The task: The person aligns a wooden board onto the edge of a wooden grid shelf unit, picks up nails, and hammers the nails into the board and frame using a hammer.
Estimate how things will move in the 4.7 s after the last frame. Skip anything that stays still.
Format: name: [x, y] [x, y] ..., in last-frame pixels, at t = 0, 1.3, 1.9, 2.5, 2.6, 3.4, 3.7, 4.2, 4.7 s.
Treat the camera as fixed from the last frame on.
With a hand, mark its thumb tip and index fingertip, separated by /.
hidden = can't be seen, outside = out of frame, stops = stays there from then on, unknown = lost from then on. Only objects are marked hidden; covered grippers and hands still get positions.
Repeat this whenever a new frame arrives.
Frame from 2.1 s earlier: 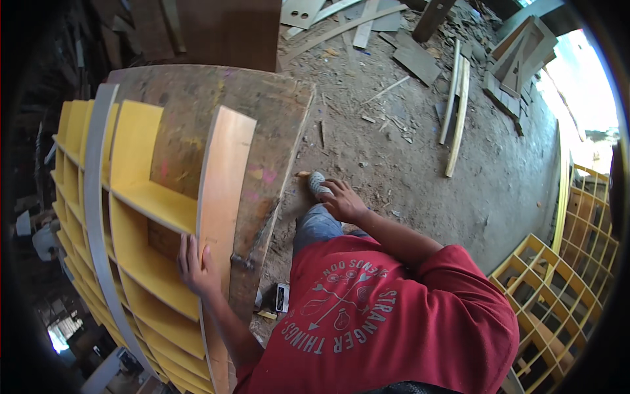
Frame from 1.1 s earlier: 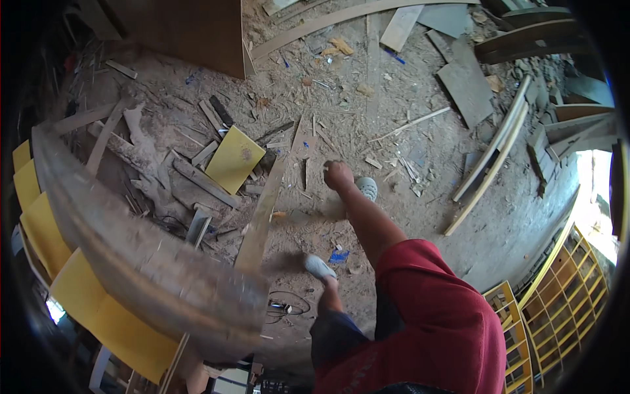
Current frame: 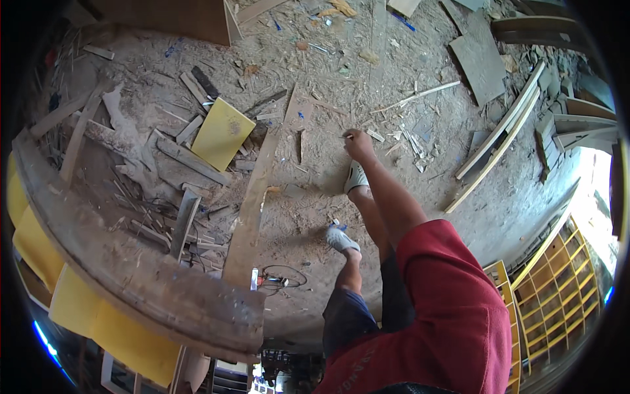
small wooden shim: [348, 137] [252, 376] [135, 351] [169, 351] [171, 346] hidden hidden hidden [115, 268]
long wooden board with one yellow face: [189, 369] [192, 373] [194, 391] [199, 378] stops
left hand: [203, 349]/[186, 349] [185, 368]/[169, 363] [188, 389]/[172, 386] [163, 361]/[162, 350] [162, 362]/[163, 352] [165, 367]/[166, 358] stops
right hand: [346, 138]/[345, 136] outside/[245, 384] [138, 364]/[135, 354] [168, 359]/[165, 351] [168, 354]/[167, 347] [140, 301]/[139, 298] [127, 294]/[124, 291] [134, 299]/[122, 292] [110, 276]/[109, 273]

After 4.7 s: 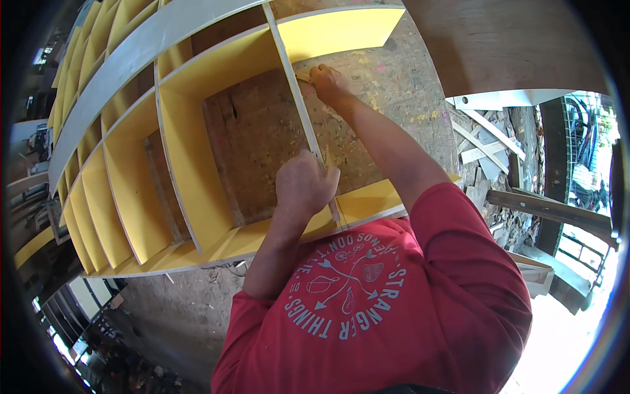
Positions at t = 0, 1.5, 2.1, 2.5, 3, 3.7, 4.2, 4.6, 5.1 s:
hammer: hidden hidden hidden hidden hidden hidden hidden [312, 226] [324, 238]
small wooden shim: [304, 81] hidden hidden hidden [321, 201] hidden hidden hidden hidden
long wooden board with one yellow face: [246, 241] [246, 241] [246, 241] [248, 239] [250, 245] [229, 250] [213, 259] [229, 252] [264, 246]
left hand: [329, 170]/[311, 168] [332, 168]/[313, 164] [331, 165]/[311, 161] [337, 170]/[298, 144] [330, 229]/[327, 210] [327, 222]/[342, 205] [320, 220]/[342, 208] [321, 214]/[336, 195] [317, 217]/[345, 195]
right hand: [313, 78]/[312, 75] [342, 164]/[342, 162] [358, 208]/[352, 188] [373, 209]/[369, 198] [363, 220]/[367, 208] [351, 215]/[347, 215] [340, 207]/[339, 207] [320, 232]/[323, 218] [319, 250]/[323, 250]

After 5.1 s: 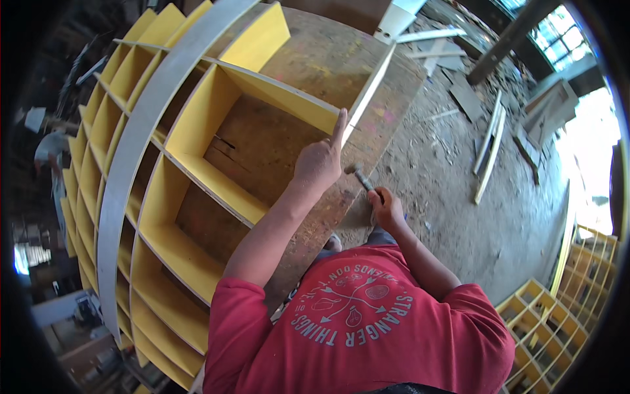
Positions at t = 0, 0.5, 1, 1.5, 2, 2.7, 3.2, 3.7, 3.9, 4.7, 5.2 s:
hammer: [365, 183] [378, 179] [364, 170] [358, 166] [389, 178] [373, 178] [361, 168] [393, 195] [404, 185] [434, 132] hidden
long wooden board with one yellow face: [313, 202] [298, 219] [295, 219] [293, 224] [293, 224] [295, 223] [291, 221] [305, 188] [304, 188] [313, 230] [307, 234]
left hand: [337, 152]/[336, 112] [327, 153]/[338, 113] [328, 145]/[335, 110] [330, 145]/[336, 110] [329, 143]/[335, 109] [332, 145]/[340, 110] [328, 144]/[332, 108] [336, 152]/[326, 113] [336, 152]/[319, 113] [339, 168]/[331, 155] [343, 167]/[335, 155]
right hand: [370, 195]/[374, 195] [375, 186]/[369, 181] [360, 175]/[350, 172] [365, 172]/[358, 173] [377, 173]/[367, 175] [353, 171]/[352, 173] [349, 172]/[347, 176] [384, 202]/[385, 200] [394, 192]/[395, 190] [418, 115]/[422, 102] [422, 112]/[420, 97]

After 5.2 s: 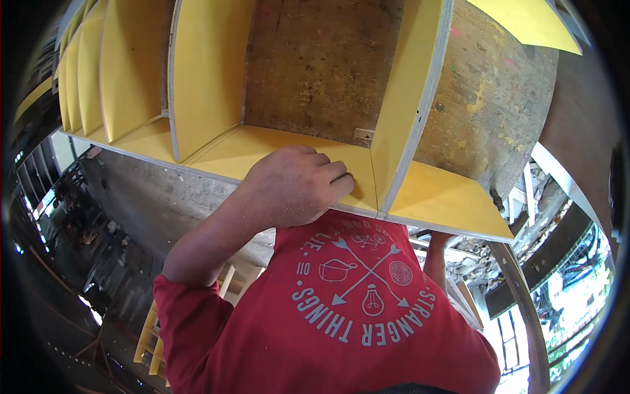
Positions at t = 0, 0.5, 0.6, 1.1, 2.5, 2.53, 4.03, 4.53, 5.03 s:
hammer: hidden hidden hidden [449, 213] [338, 186] [340, 197] [331, 251] [342, 163] [339, 198]
long wooden board with one yellow face: [236, 163] [248, 163] [248, 162] [239, 184] [254, 150] [254, 149] [252, 149] [252, 151] [245, 162]
left hand: [324, 197]/[339, 182] [323, 197]/[346, 183] [333, 193]/[372, 183] [332, 180]/[402, 181] [355, 156]/[431, 168] [354, 155]/[431, 165] [357, 153]/[438, 166] [355, 154]/[437, 171] [326, 169]/[396, 139]
right hand: [440, 210]/[457, 208] [444, 202]/[463, 204] [451, 201]/[468, 204] [433, 212]/[423, 208] [313, 195]/[306, 177] [310, 189]/[303, 172] [323, 228]/[316, 210] [303, 152]/[306, 149] [321, 189]/[312, 179]

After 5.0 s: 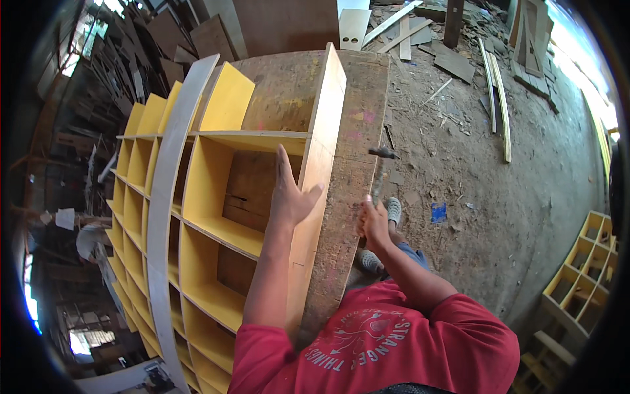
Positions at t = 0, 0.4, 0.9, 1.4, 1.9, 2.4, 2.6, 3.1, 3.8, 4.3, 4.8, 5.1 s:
hammer: [377, 181] [391, 163] [399, 120] [390, 130] [380, 140] [365, 139] [392, 140] [380, 143] [399, 141] [380, 145] [354, 143] [353, 144]
long wooden board with one yellow face: [306, 234] [294, 246] [304, 224] [306, 218] [304, 220] [304, 230] stops
left hand: [317, 182]/[275, 144] [317, 204]/[305, 184] [320, 209]/[314, 189] [321, 210]/[310, 189] [316, 201]/[302, 190] [313, 196]/[298, 196] [313, 198]/[300, 201] stops
right hand: [367, 195]/[363, 204] [402, 184]/[403, 190] [401, 125]/[399, 119] [383, 115]/[371, 113] [389, 117]/[386, 119] [379, 121]/[376, 124] [391, 118]/[387, 124] [382, 125]/[380, 129] [384, 123]/[382, 128] [381, 123]/[379, 128] [363, 124]/[361, 128] [360, 124]/[358, 127]

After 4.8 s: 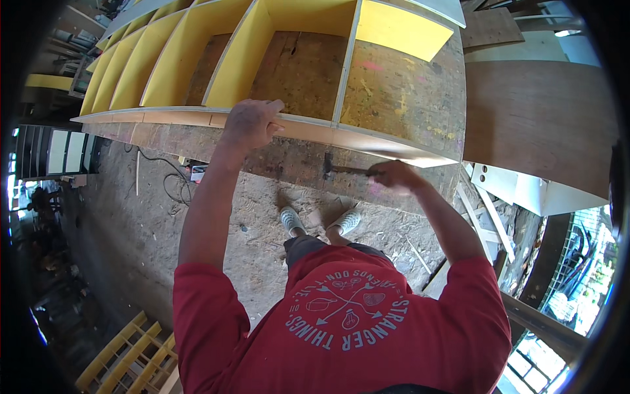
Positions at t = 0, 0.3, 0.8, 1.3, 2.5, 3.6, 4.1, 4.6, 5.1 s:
hammer: [350, 170] [349, 170] [349, 211] [339, 214] [335, 208] [353, 161] [348, 214] [338, 193] [346, 163]
right hand: [369, 183]/[367, 179] [370, 180]/[369, 176] [371, 200]/[369, 198] [363, 214]/[361, 208] [361, 209]/[355, 203] [372, 173]/[370, 169] [369, 210]/[366, 208] [361, 201]/[359, 197] [364, 176]/[363, 173]

